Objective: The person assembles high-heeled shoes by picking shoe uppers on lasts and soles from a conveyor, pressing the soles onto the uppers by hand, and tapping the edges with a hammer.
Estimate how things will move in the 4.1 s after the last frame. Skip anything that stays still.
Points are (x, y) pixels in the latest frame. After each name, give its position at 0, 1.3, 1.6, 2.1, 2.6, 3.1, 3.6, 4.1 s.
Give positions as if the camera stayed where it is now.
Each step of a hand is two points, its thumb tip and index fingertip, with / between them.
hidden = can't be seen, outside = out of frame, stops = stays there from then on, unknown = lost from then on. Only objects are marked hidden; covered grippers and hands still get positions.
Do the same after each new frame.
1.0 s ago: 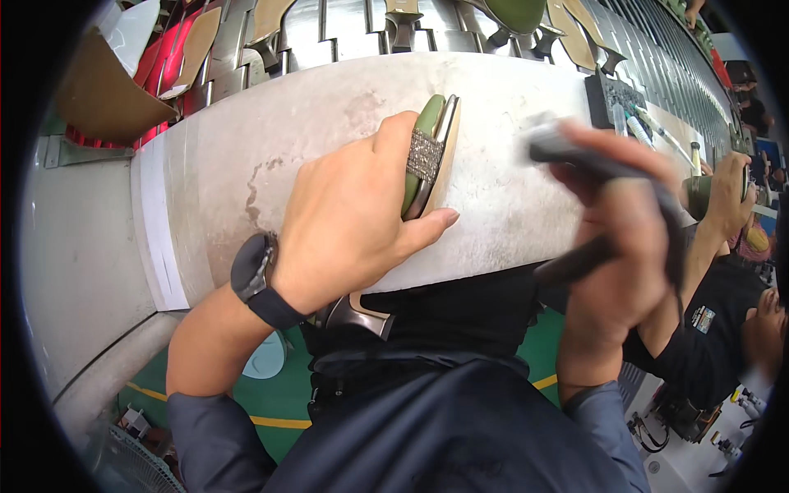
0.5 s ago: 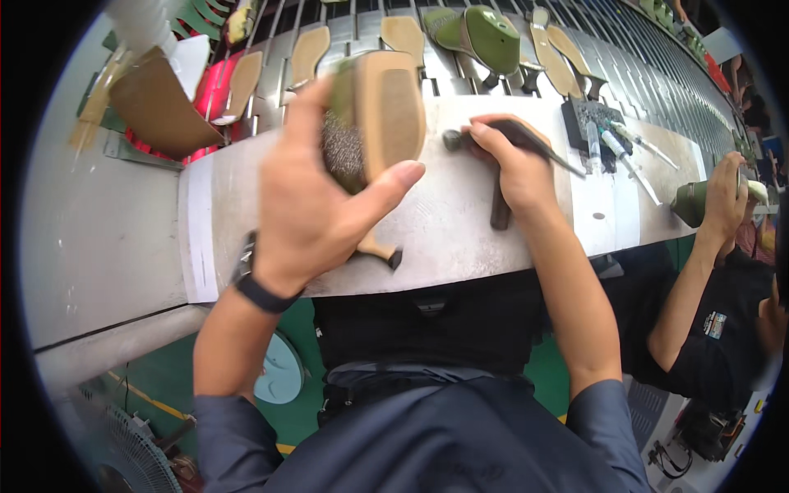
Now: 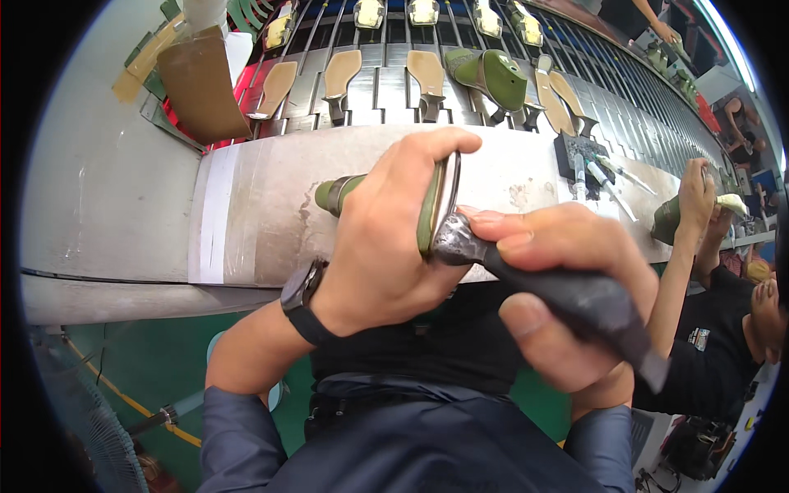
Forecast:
silver high-heeled shoe on green last: (432, 203) (364, 215) (360, 213) (360, 214) (359, 216) (365, 217) (366, 217) (376, 225)
black cobbler's hammer: (555, 293) (463, 279) (459, 278) (461, 251) (458, 295) (475, 318) (458, 202) (428, 156)
left hand: (477, 226)/(464, 135) (414, 280)/(379, 233) (401, 273)/(381, 236) (396, 266)/(386, 238) (391, 261)/(386, 233) (398, 268)/(385, 229) (402, 272)/(394, 243) (409, 291)/(403, 255)
right hand: (513, 315)/(521, 237) (448, 277)/(439, 256) (438, 287)/(434, 260) (437, 273)/(432, 243) (424, 306)/(422, 273) (442, 331)/(441, 295) (436, 208)/(435, 207) (409, 154)/(415, 161)

